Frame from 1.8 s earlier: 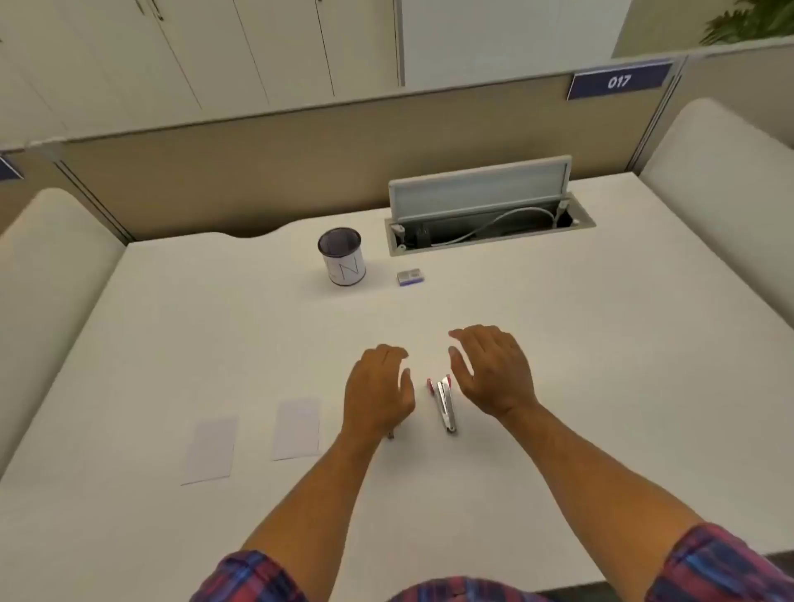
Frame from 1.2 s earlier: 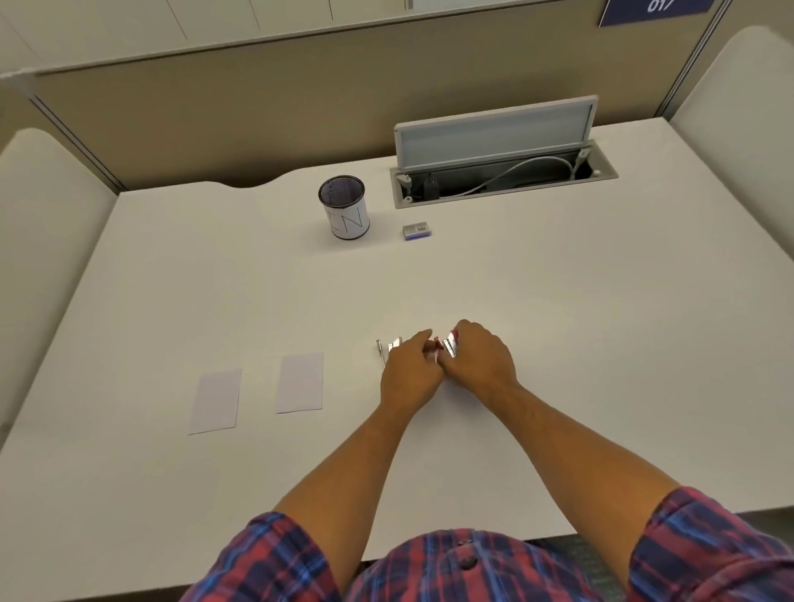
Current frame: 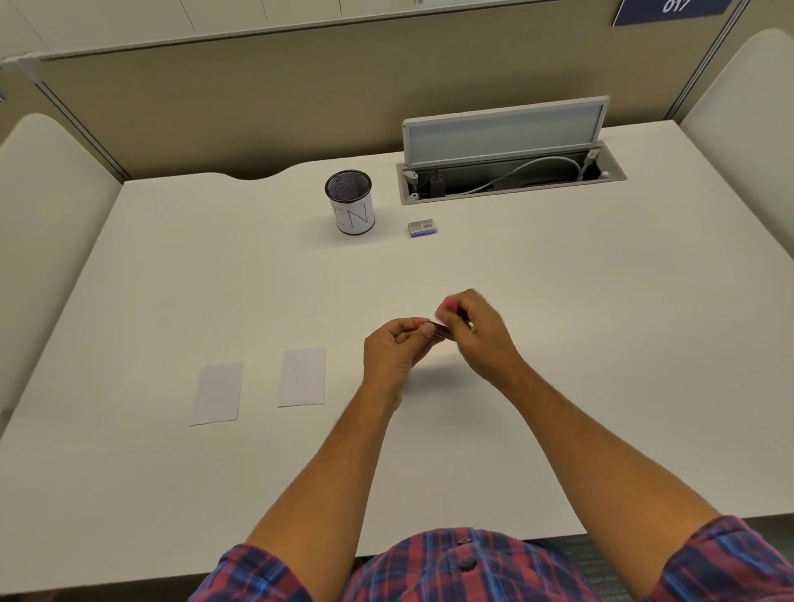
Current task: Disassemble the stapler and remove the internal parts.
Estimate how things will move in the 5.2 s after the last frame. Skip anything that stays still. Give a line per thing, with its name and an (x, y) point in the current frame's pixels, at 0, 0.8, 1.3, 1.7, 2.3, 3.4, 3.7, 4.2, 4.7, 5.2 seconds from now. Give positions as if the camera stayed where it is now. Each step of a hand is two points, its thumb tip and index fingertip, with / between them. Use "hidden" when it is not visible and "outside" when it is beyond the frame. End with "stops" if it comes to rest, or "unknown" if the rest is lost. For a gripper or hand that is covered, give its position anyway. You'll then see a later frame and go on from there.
metal stapler with red tips: (447, 323) (483, 325) (474, 333) (472, 332) (468, 344) (478, 346) (465, 335) (465, 351) (466, 342) (469, 347)
left hand: (433, 327)/(429, 326) (464, 343)/(491, 316) (473, 345)/(485, 322) (467, 352)/(497, 302) (481, 347)/(483, 327) (460, 357)/(484, 343) (453, 347)/(469, 342) (440, 353)/(459, 344) (446, 346)/(453, 339) (447, 350)/(451, 345)
right hand: (446, 311)/(445, 316) (489, 314)/(473, 323) (495, 313)/(480, 326) (496, 311)/(475, 320) (491, 315)/(474, 329) (494, 305)/(490, 309) (491, 326)/(486, 316) (503, 368)/(496, 360) (505, 336)/(500, 334) (508, 356)/(503, 345)

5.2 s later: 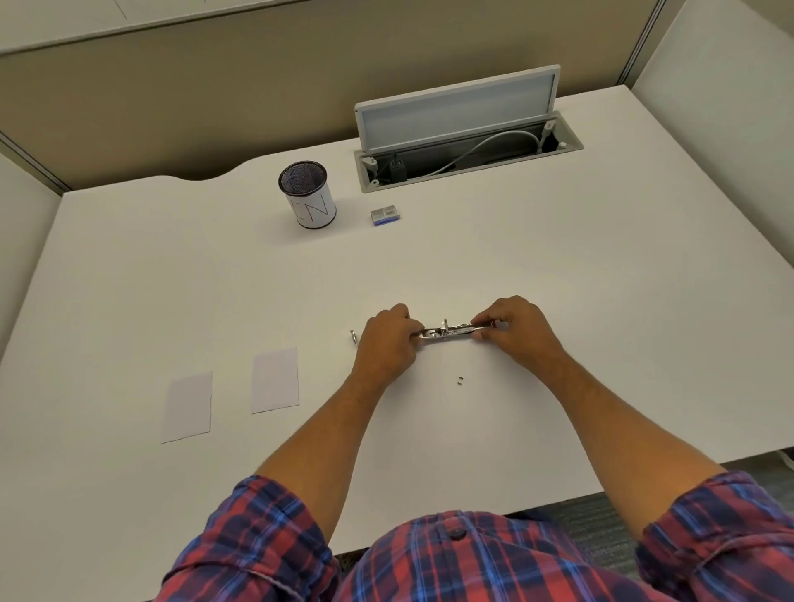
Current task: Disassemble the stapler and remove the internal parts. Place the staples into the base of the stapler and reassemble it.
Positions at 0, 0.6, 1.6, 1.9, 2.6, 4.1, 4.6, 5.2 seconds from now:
small loose staple pieces: (460, 380) (460, 380) (378, 280) (352, 249) hidden hidden hidden hidden
left hand: (418, 337)/(422, 332) (435, 351)/(433, 338) (417, 331)/(422, 332) (354, 254)/(356, 250) (293, 184)/(294, 180) (377, 224)/(376, 213) stops
right hand: (479, 337)/(474, 326) (473, 345)/(474, 338) (430, 332)/(428, 329) (362, 249)/(358, 245) (303, 173)/(303, 174) (399, 222)/(396, 207) (408, 218)/(404, 211) (401, 216)/(407, 218)

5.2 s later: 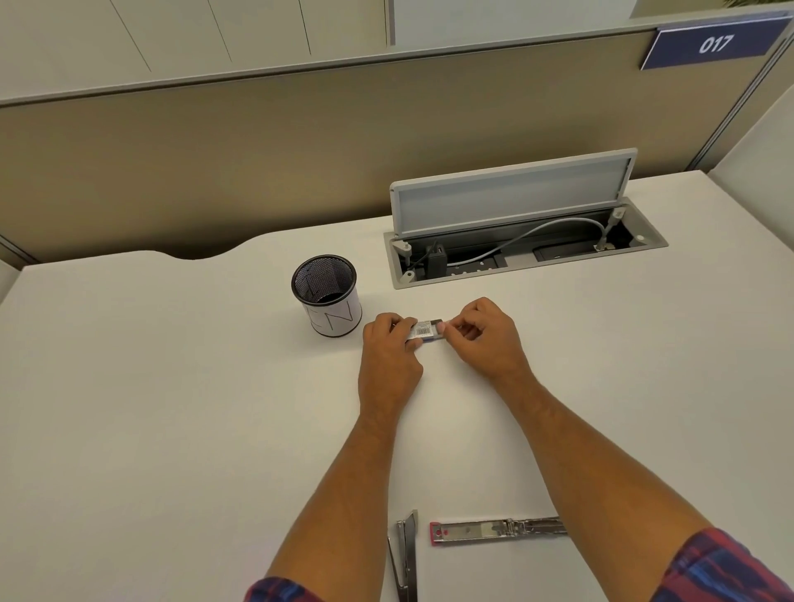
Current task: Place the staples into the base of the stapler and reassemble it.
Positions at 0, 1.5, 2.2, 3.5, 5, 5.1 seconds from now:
left hand: (410, 343)/(412, 324) (410, 343)/(413, 322) (411, 343)/(413, 323) (410, 343)/(412, 323) (417, 368)/(419, 352) (426, 376)/(429, 363)
right hand: (445, 326)/(453, 329) (447, 360)/(454, 358) (447, 335)/(445, 326) (450, 333)/(441, 324) (444, 368)/(449, 352) (444, 374)/(447, 360)

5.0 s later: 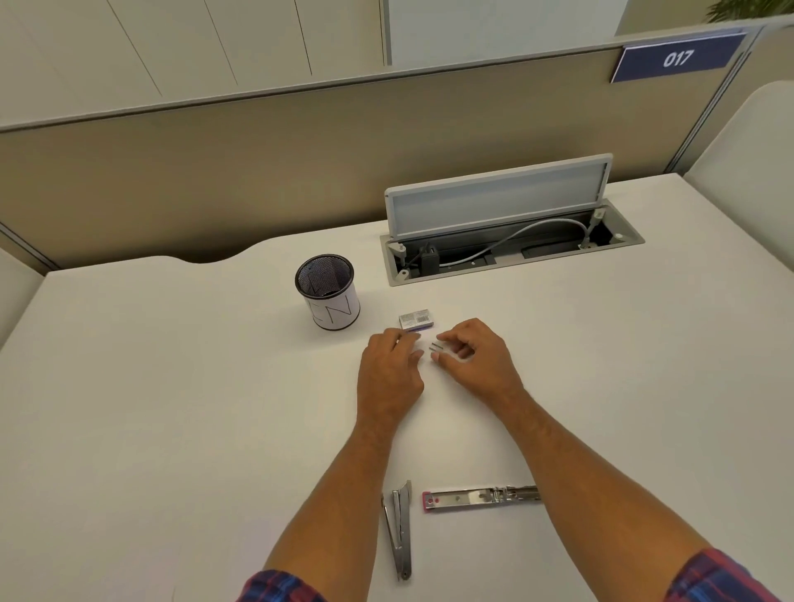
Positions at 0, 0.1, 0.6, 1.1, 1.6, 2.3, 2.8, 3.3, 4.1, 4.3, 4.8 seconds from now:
metal stapler with red tips: (490, 496) (490, 496) (490, 496) (490, 496) (519, 499) (519, 498) (511, 491) (508, 487) (511, 477) (518, 480) (533, 469)
short strip of staples: (437, 349) (433, 351) (440, 381) (481, 467) (531, 478) (521, 487) hidden hidden hidden hidden hidden
left hand: (411, 355)/(413, 341) (419, 363)/(421, 351) (436, 386)/(439, 382) (476, 471)/(473, 477) (483, 528)/(508, 485) (477, 517)/(500, 505) (482, 505)/(506, 500) (482, 499)/(505, 496) (483, 495)/(506, 487) (492, 495)/(514, 485) (464, 508)/(522, 469)
right hand: (436, 355)/(440, 341) (436, 361)/(439, 349) (453, 386)/(450, 382) (488, 484)/(486, 470) (546, 497)/(546, 491) (539, 504)/(537, 498) (533, 498)/(524, 491) (524, 504)/(513, 495) (567, 483)/(572, 481) (555, 497)/(536, 446) (552, 490)/(541, 451)

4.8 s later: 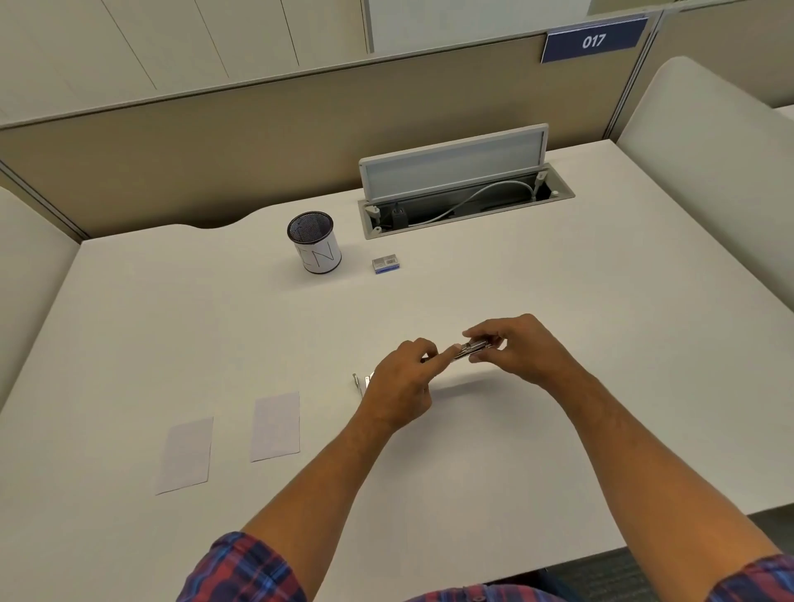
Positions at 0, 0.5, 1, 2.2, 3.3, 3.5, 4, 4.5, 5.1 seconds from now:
metal stapler with red tips: (463, 350) (449, 362) (454, 371) (463, 363) (463, 372) (463, 372) (467, 360) (473, 360) (465, 360)
left hand: (412, 374)/(451, 345) (435, 364)/(439, 359) (438, 374)/(473, 345) (428, 372)/(471, 351) (432, 364)/(474, 355) (429, 363)/(471, 358) (459, 369)/(454, 372) (469, 373)/(480, 382) (462, 374)/(467, 384)
right hand: (473, 360)/(467, 336) (483, 360)/(469, 350) (487, 366)/(483, 357) (485, 369)/(490, 359) (474, 385)/(484, 376) (470, 384)/(481, 376) (490, 361)/(495, 352) (483, 340)/(478, 333) (470, 349)/(465, 339)

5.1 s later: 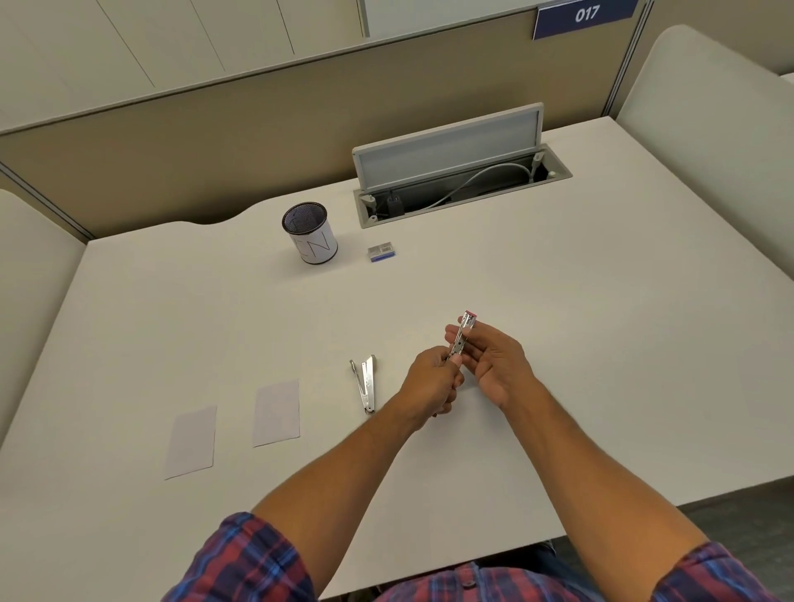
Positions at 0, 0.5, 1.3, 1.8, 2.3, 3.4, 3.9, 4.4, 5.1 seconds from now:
metal stapler with red tips: (458, 343) (454, 336) (435, 333) (430, 340) (426, 338) (415, 344) (401, 352) (405, 339) (411, 330)
left hand: (456, 357)/(461, 366) (448, 352)/(458, 361) (433, 348)/(443, 355) (425, 355)/(436, 361) (420, 353)/(431, 360) (409, 364)/(421, 370) (391, 364)/(387, 375) (397, 352)/(395, 363) (404, 343)/(402, 359)
right hand: (463, 331)/(458, 322) (460, 328)/(454, 316) (443, 325)/(445, 320) (441, 336)/(440, 335) (437, 337)/(432, 337) (426, 355)/(424, 353) (412, 356)/(412, 353) (414, 349)/(419, 346) (422, 335)/(423, 331)

